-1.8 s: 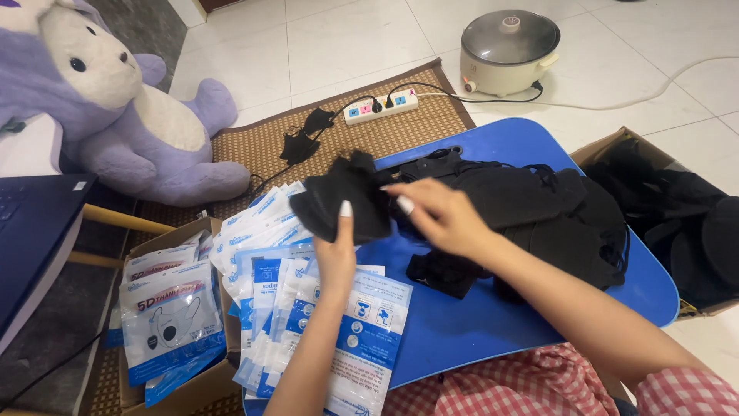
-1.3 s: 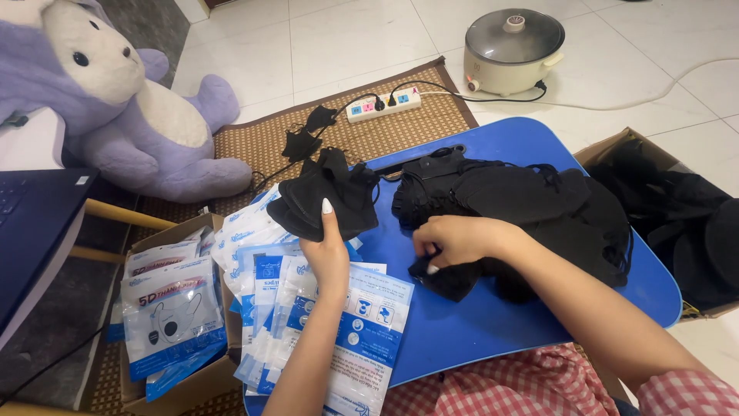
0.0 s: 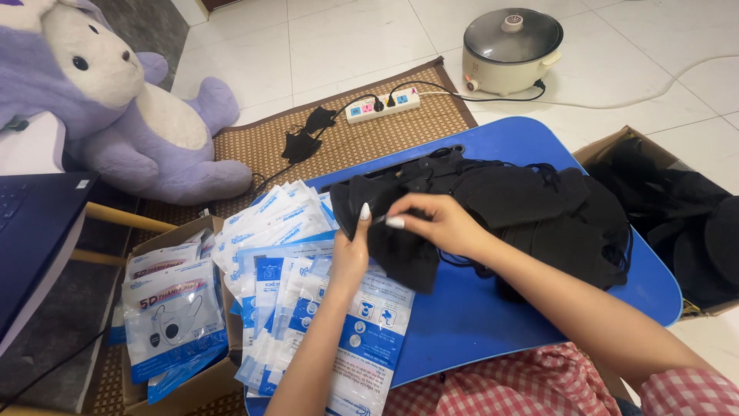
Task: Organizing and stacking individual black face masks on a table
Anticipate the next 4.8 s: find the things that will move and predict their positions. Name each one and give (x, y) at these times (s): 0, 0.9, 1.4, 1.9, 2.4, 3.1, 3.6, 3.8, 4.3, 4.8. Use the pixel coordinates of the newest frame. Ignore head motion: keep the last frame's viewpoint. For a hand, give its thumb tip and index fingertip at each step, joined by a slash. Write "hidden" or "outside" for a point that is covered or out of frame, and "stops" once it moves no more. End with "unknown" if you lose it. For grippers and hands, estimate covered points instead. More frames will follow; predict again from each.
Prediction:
stack of black face masks: (364, 202) (358, 205) (382, 210) (327, 204) (330, 202) (334, 202) (336, 204) (350, 207) (355, 207) (371, 211)
black face mask: hidden hidden hidden hidden (432, 187) (432, 189) (426, 160) (422, 173) (415, 190) (433, 163)
left hand: (364, 211)/(364, 217) (352, 207)/(350, 213) (391, 216)/(383, 200) (327, 213)/(322, 210) (329, 208)/(326, 213) (331, 209)/(327, 214) (334, 211)/(329, 216) (348, 210)/(340, 218) (348, 212)/(350, 222) (350, 210)/(355, 225)
right hand: (394, 221)/(386, 213) (437, 176)/(424, 163) (409, 202)/(408, 181) (438, 172)/(434, 152) (432, 191)/(443, 155) (439, 183)/(442, 179) (452, 148)/(445, 154) (438, 164)/(430, 161) (413, 206)/(408, 198) (413, 164)/(423, 179)

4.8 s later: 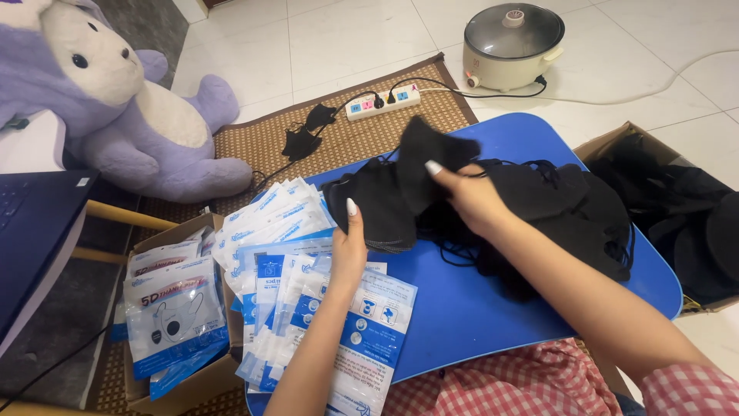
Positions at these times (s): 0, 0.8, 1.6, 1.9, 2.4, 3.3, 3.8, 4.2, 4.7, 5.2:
stack of black face masks: (369, 208) (362, 199) (366, 201) (361, 201) (364, 199) (386, 213) (389, 212) (392, 213) (361, 203) (382, 186)
black face mask: (432, 159) (375, 187) (397, 161) (442, 107) hidden hidden hidden hidden hidden hidden
left hand: (349, 207)/(354, 222) (363, 206)/(360, 196) (335, 203)/(353, 209) (337, 206)/(350, 213) (359, 208)/(355, 194) (399, 226)/(383, 192) (406, 223)/(385, 192) (407, 233)/(388, 196) (358, 202)/(351, 199) (351, 202)/(333, 175)
right hand: (412, 161)/(421, 175) (406, 188)/(413, 164) (425, 178)/(420, 164) (447, 159)/(437, 124) (386, 225)/(382, 175) (373, 238)/(373, 187) (369, 250)/(378, 180) (379, 225)/(381, 191) (402, 204)/(394, 179) (402, 200)/(407, 198)

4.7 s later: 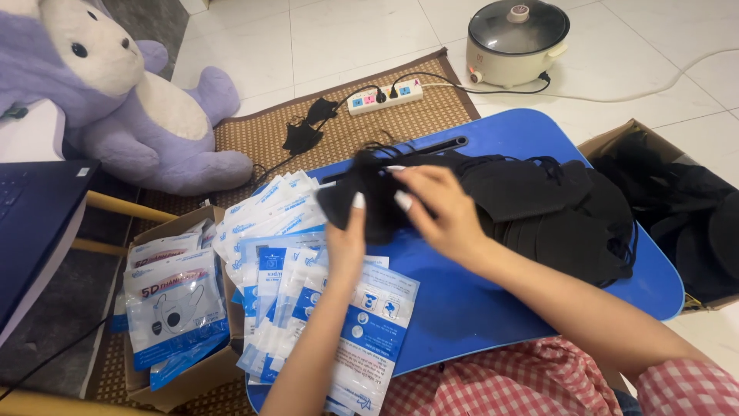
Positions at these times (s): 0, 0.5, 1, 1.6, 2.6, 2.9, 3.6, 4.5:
stack of black face masks: (364, 199) (384, 183) (373, 216) (391, 177) (367, 182) (373, 183) stops
left hand: (360, 199)/(353, 195) (353, 198)/(336, 171) (361, 227)/(360, 204) (366, 201)/(349, 183) (357, 199)/(362, 191) (366, 196)/(369, 175) (376, 204)/(369, 178) (372, 203)/(369, 177)
right hand: (405, 201)/(397, 175) (404, 197)/(409, 195) (411, 228)/(397, 203) (404, 197)/(396, 200) (412, 191)/(404, 167) (387, 226)/(380, 182) (393, 222)/(386, 177) (390, 230)/(392, 173)

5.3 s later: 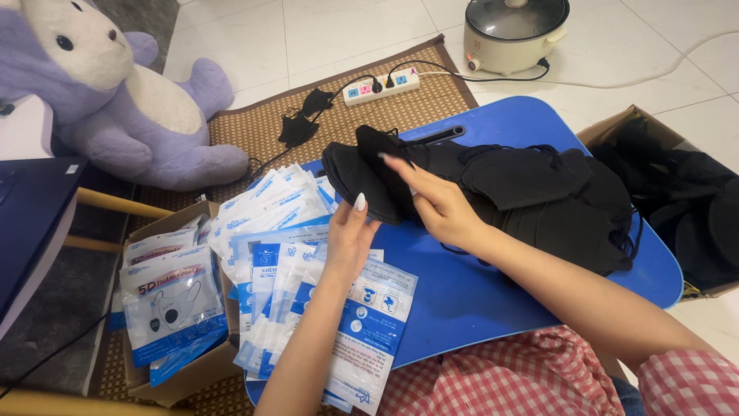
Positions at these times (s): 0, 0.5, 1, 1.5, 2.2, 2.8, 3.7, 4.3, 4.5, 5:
right hand: (414, 188)/(390, 158) (399, 198)/(391, 159) (401, 193)/(392, 153) (400, 195)/(391, 154) (385, 216)/(387, 158) (413, 187)/(395, 153) (396, 201)/(388, 160) (396, 204)/(389, 159) (405, 196)/(391, 156) (411, 195)/(389, 162)

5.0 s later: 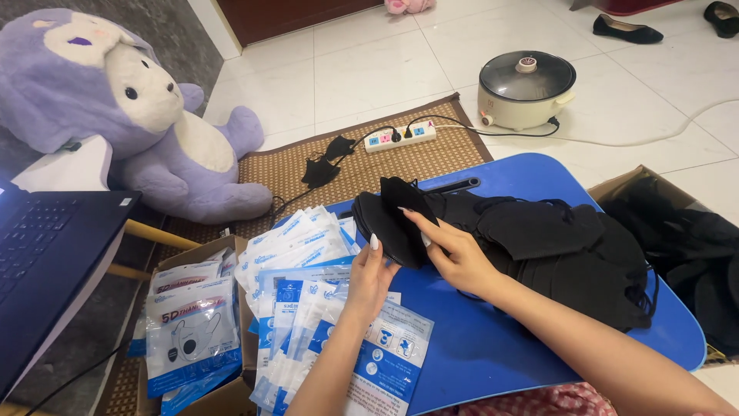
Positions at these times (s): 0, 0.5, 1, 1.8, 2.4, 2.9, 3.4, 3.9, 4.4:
right hand: (430, 241)/(410, 210) (407, 264)/(404, 211) (427, 241)/(410, 209) (423, 242)/(410, 208) (409, 262)/(402, 222) (420, 245)/(406, 214) (421, 250)/(421, 196) (404, 264)/(402, 217) (406, 263)/(402, 215)

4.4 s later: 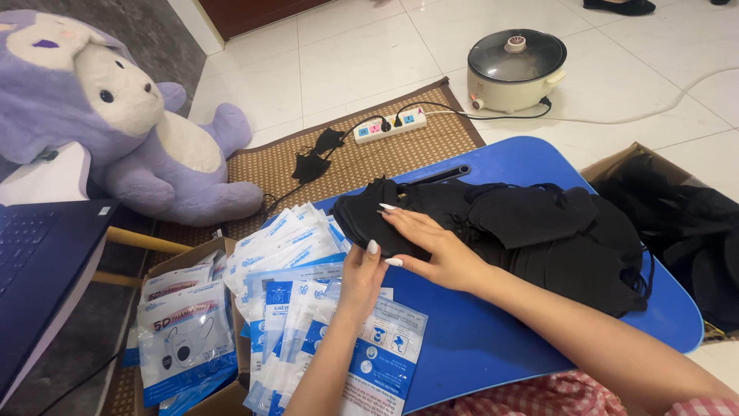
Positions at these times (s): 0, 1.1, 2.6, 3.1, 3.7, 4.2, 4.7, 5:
left hand: (377, 237)/(380, 217) (365, 239)/(375, 215) (357, 238)/(377, 214) stops
right hand: (393, 260)/(385, 211) (417, 231)/(403, 195) (423, 234)/(402, 201) (401, 251)/(396, 202) (398, 265)/(397, 204) (417, 242)/(405, 203) (419, 240)/(400, 205) (422, 240)/(398, 210)

